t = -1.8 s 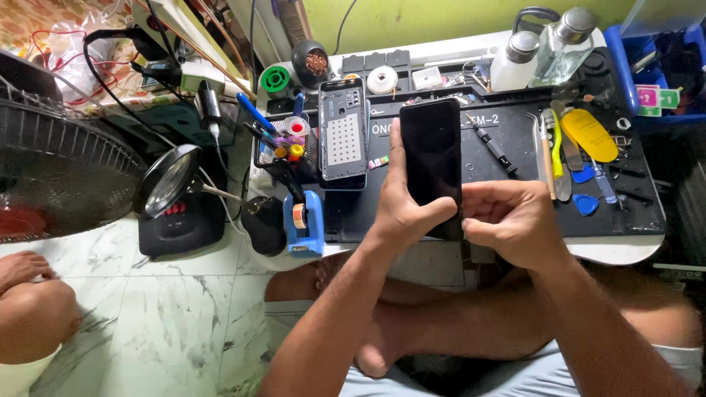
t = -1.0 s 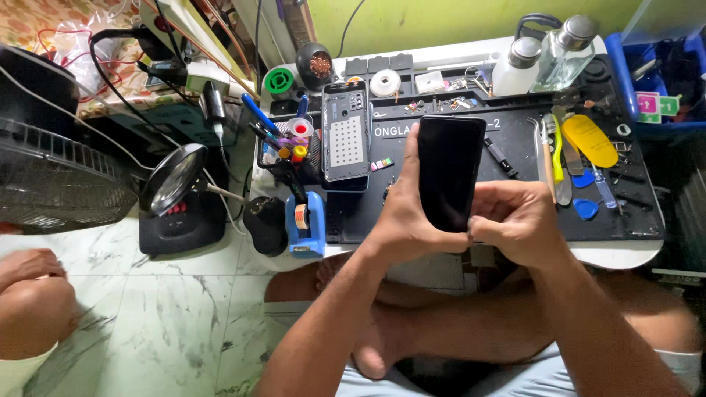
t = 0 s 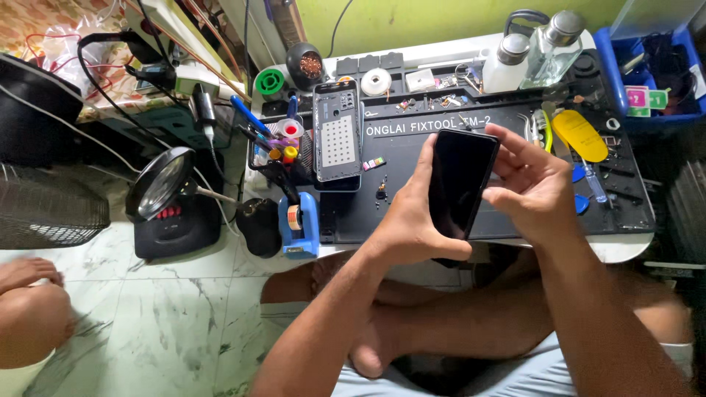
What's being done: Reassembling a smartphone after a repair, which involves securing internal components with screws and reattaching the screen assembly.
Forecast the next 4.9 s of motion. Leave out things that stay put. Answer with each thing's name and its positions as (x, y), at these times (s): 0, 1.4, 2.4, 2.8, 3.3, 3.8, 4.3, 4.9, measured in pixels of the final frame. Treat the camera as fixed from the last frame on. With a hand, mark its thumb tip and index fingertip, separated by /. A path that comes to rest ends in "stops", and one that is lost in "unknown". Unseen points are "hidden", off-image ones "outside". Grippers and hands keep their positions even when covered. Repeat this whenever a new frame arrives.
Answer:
smartphone body with screen, battery and orange flex cable: (459, 187) (453, 184) (398, 166) (381, 190) (346, 215) (361, 218) (432, 238) (431, 200)
black phone midframe: hidden hidden (446, 158) (473, 125) (334, 110) (337, 124) stops
left hand: (470, 250)/(432, 133) (442, 240)/(439, 127) (385, 190)/(419, 142) (366, 204)/(400, 151) (332, 242)/(374, 162) (361, 249)/(387, 169) (430, 273)/(455, 212) (428, 249)/(458, 168)
right hand: (481, 191)/(490, 130) (500, 157)/(492, 139) (453, 197)/(452, 171) (486, 166)/(487, 145) (358, 150)/(352, 129) (396, 134)/(392, 125) (436, 214)/(433, 206) (434, 183)/(440, 174)

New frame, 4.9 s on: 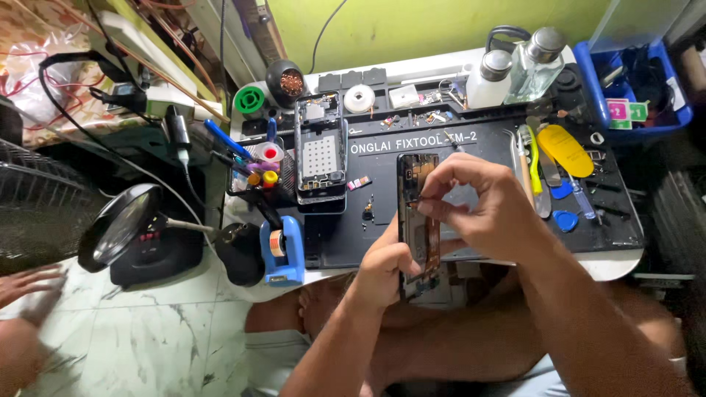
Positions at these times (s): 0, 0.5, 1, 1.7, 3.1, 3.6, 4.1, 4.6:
smartphone body with screen, battery and orange flex cable: (418, 225) (401, 232) (408, 241) (424, 254) (411, 251) (413, 246) (420, 238) (413, 250)
left hand: (417, 278)/(445, 192) (404, 239)/(408, 203) (406, 268)/(424, 210) (415, 262)/(440, 214) (409, 282)/(425, 212) (412, 282)/(425, 207) (412, 292)/(419, 198) (415, 270)/(419, 213)
right hand: (421, 206)/(427, 198) (420, 216)/(425, 202) (418, 219)/(412, 210) (426, 223)/(430, 225) (428, 227)/(424, 216) (426, 226)/(425, 218) (431, 237)/(439, 225) (426, 231)/(431, 224)

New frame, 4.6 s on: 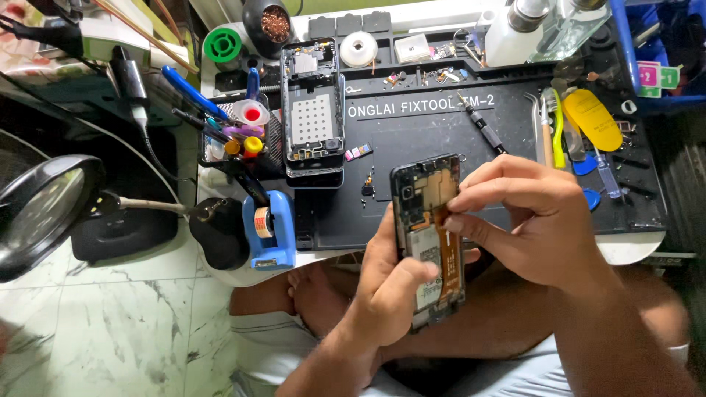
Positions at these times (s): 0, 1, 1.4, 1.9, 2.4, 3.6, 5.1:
smartphone body with screen, battery and orange flex cable: (429, 241) (425, 238) (421, 237) (419, 236) (418, 235) (398, 208) (405, 217)
left hand: (432, 266)/(436, 196) (429, 228)/(419, 213) (420, 230)/(409, 214) (421, 233)/(408, 219) (405, 223)/(407, 201) (383, 193)/(368, 177) (409, 264)/(358, 170)
right hand: (445, 219)/(453, 211) (437, 217)/(444, 192) (435, 219)/(440, 195) (438, 228)/(431, 208) (428, 213)/(424, 194) (444, 219)/(427, 163) (505, 223)/(489, 204)

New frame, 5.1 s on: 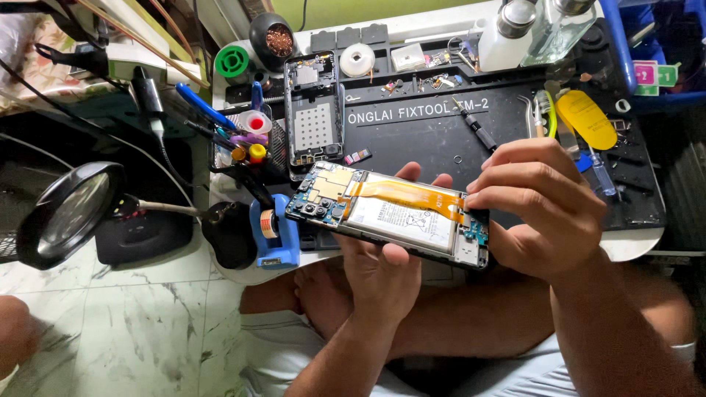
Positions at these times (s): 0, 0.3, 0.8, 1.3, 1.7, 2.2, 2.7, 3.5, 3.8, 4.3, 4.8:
smartphone body with screen, battery and orange flex cable: (392, 214) (394, 216) (415, 218) (432, 221) (434, 221) (426, 222) (428, 226) (413, 234) (416, 238) (420, 233) (429, 234)
left hand: (392, 256)/(350, 173) (402, 267)/(372, 168) (369, 236)/(426, 176) (380, 216)/(449, 184) (387, 217)/(458, 189) (366, 222)/(446, 184) (370, 226)/(455, 191) (364, 259)/(429, 190) (368, 266)/(433, 195) (359, 245)/(443, 197) (369, 238)/(454, 193)
right hand: (479, 217)/(468, 200) (473, 222)/(476, 207) (480, 217)/(480, 220) (471, 251)/(483, 235) (502, 263)/(475, 246) (488, 256)/(486, 244) (502, 269)/(479, 259) (476, 240)/(494, 223) (493, 201)/(506, 194) (516, 288)/(460, 214) (527, 285)/(450, 218)

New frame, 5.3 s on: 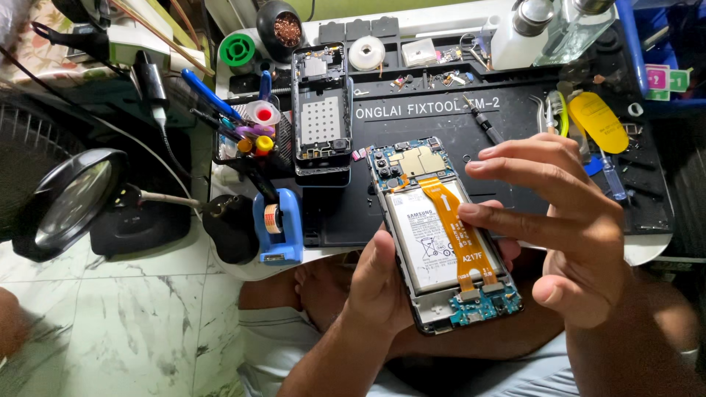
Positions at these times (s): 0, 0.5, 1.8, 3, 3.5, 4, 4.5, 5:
smartphone body with screen, battery and orange flex cable: (442, 234) (444, 237) (453, 239) (511, 186) (457, 207) (450, 200) (445, 200) (459, 203)
left hand: (381, 239)/(465, 193) (383, 240)/(443, 200) (393, 244)/(479, 199) (354, 186)/(363, 160) (382, 187)/(383, 195) (360, 184)/(370, 194) (359, 188)/(373, 167) (472, 220)/(475, 184)
right hand: (549, 286)/(468, 216) (557, 294)/(468, 221) (555, 280)/(473, 209) (542, 227)/(508, 156) (481, 245)/(452, 171) (467, 237)/(451, 170) (465, 228)/(461, 175) (536, 172)/(513, 164)

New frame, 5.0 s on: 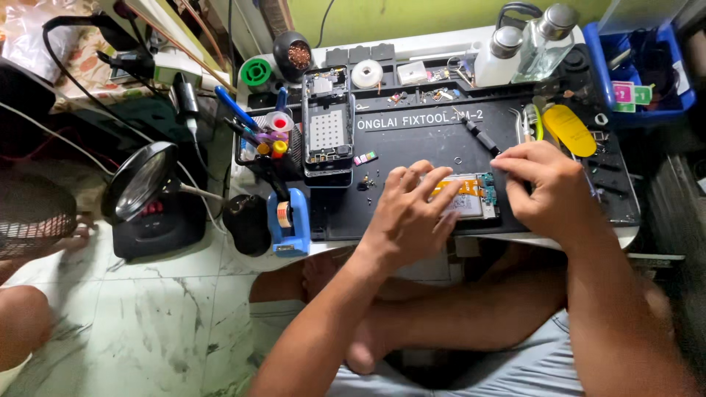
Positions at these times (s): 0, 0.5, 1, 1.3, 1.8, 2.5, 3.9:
smartphone body with screen, battery and orange flex cable: (447, 198) (446, 196) (450, 201) (454, 201) (453, 202) (437, 181) (433, 192)
left hand: (458, 213)/(460, 182) (473, 210)/(462, 189) (457, 211)/(450, 195) (457, 206)/(444, 207) (452, 203)/(442, 199) (439, 174)/(433, 171) (431, 180)/(434, 178)
right hand: (513, 172)/(493, 165) (475, 196)/(480, 189) (468, 205)/(479, 193) (473, 195)/(478, 191) (458, 161)/(457, 160) (402, 106)/(408, 109) (441, 167)/(445, 169)

